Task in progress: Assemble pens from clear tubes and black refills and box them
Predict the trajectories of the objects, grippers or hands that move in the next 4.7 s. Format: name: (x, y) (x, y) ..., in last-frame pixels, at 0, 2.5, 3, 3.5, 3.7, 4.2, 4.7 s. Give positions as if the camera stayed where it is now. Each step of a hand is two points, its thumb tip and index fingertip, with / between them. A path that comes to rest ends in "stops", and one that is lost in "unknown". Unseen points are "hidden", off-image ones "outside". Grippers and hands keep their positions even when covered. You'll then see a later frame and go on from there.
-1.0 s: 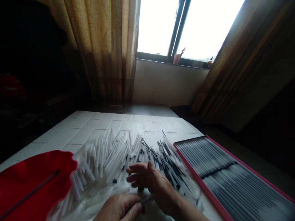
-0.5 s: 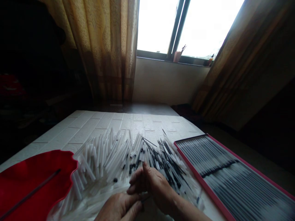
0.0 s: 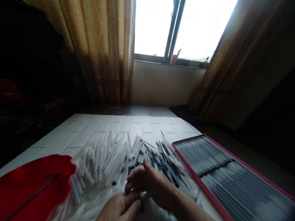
clear pen with black refill: (143, 196) (234, 187) hidden hidden hidden hidden hidden
clear pen tube: hidden hidden hidden (147, 170) (147, 173) (135, 177) (137, 186)
right hand: (145, 156)/(129, 182) (230, 187)/(218, 181) (207, 177)/(203, 182) (149, 185)/(155, 186) (150, 187)/(153, 187) (153, 193)/(155, 197) (149, 187)/(148, 188)

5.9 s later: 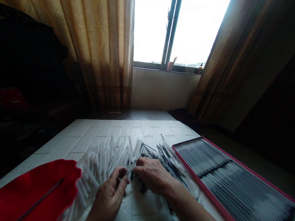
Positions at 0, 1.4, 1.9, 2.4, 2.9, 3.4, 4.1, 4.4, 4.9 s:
clear pen tube: (129, 171) (128, 174) (127, 181) (125, 176) (130, 177) (131, 180) (132, 183) stops
black pen refill: hidden (157, 145) (148, 156) hidden hidden hidden hidden hidden hidden
left hand: (126, 177)/(127, 173) (128, 179)/(127, 173) (130, 182)/(131, 176) (123, 179)/(126, 173) (130, 178)/(133, 174) (135, 180)/(135, 173) (133, 185)/(138, 177) (136, 184)/(138, 177) (137, 184)/(141, 179)
right hand: (137, 174)/(135, 176) (147, 153)/(142, 156) (138, 166)/(131, 167) (148, 156)/(143, 158) (150, 172)/(147, 177) (147, 172)/(147, 177) (143, 172)/(139, 172) (143, 173)/(139, 173) (142, 174)/(138, 177)

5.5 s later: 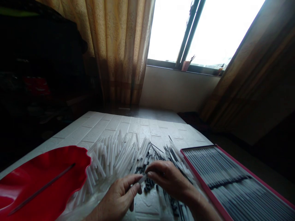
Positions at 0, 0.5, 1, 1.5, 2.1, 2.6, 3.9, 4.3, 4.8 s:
clear pen tube: (139, 181) (140, 183) (139, 180) (140, 181) (140, 181) (139, 180) (132, 164) (121, 172) (130, 171)
small black end plug: (147, 174) (146, 174) (146, 173) hidden hidden (146, 173) (152, 163) (117, 196) hidden
left hand: (145, 183)/(148, 182) (146, 186)/(149, 184) (145, 183)/(147, 181) (145, 183)/(148, 183) (145, 183)/(147, 184) (145, 183)/(147, 181) (131, 168)/(132, 162) (125, 160)/(127, 164) (137, 170)/(135, 172)
right hand: (148, 173)/(146, 178) (147, 169)/(153, 183) (149, 173)/(147, 177) (147, 168)/(152, 181) (147, 171)/(150, 182) (148, 173)/(146, 176) (152, 163)/(151, 163) (140, 179)/(135, 179) (139, 178)/(135, 175)

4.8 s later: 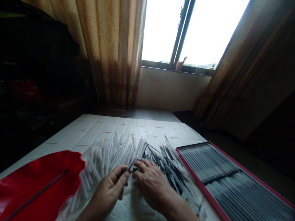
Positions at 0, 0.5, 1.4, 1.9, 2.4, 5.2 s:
clear pen tube: (125, 173) (127, 173) (131, 177) (134, 177) (133, 176) (144, 190)
left hand: (131, 172)/(130, 174) (130, 174)/(131, 176) (134, 180)/(136, 182) (134, 181)/(139, 182) (133, 181)/(140, 179) (140, 197)/(145, 201)
right hand: (135, 180)/(131, 177) (144, 165)/(138, 159) (146, 155)/(147, 161) (145, 158)/(143, 167) (142, 156)/(137, 166) (147, 150)/(137, 172)

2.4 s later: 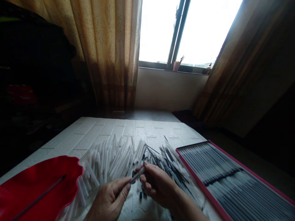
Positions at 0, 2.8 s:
clear pen tube: (133, 180) (144, 195)
left hand: (133, 185)/(140, 183) (140, 202)/(145, 206)
right hand: (141, 159)/(137, 170) (146, 153)/(137, 176)

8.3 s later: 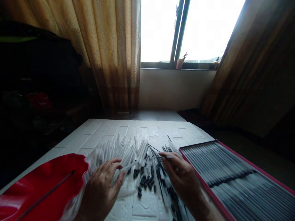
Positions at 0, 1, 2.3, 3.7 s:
clear pen tube: (125, 169) (139, 195) (136, 183) (137, 186)
black pen refill: (165, 157) (152, 174) hidden hidden
left hand: (122, 173)/(122, 169) (141, 196)/(145, 193) (136, 182)/(140, 185) (137, 187)/(141, 188)
right hand: (164, 159)/(158, 155) (157, 164)/(162, 145) (152, 176)/(143, 171) (146, 178)/(143, 179)

